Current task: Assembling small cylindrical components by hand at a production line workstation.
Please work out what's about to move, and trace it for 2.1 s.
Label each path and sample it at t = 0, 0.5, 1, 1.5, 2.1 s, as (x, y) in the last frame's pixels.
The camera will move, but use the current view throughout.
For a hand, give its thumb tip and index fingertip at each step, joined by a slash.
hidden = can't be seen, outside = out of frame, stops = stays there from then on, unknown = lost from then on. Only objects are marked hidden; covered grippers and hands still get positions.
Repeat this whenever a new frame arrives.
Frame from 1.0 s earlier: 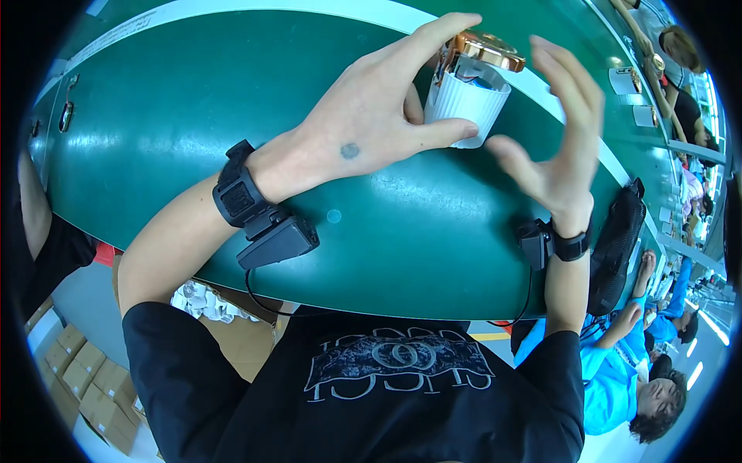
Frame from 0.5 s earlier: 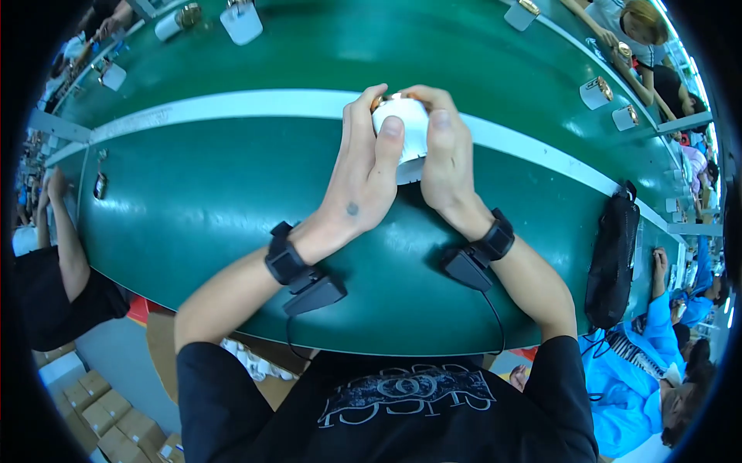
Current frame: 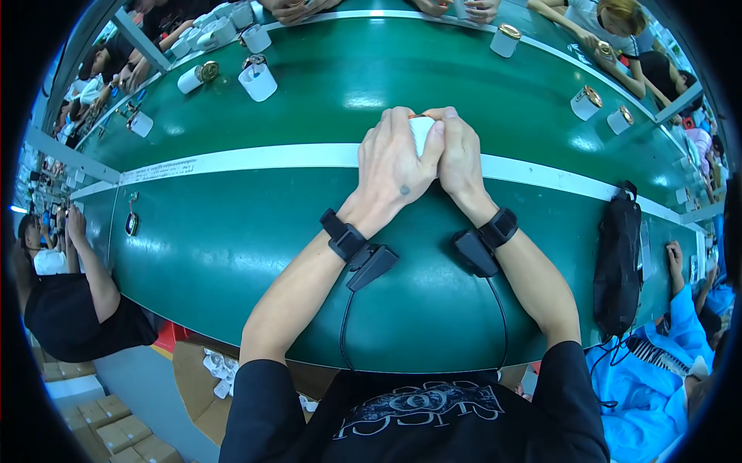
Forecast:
white cylindrical device with gold cap: (421, 135) (443, 115) (470, 107) stops
white cylindrical device with gold cap: (257, 80) (257, 80) (276, 81) (385, 206) (397, 219)
left hand: (440, 131)/(407, 117) (344, 88)/(302, 64) (282, 91)/(260, 86) (374, 233)/(366, 184) (384, 248)/(378, 202)
right hand: (445, 108)/(424, 118) (437, 109)/(457, 95) (479, 116)/(500, 93) (396, 203)/(383, 153) (396, 212)/(406, 168)

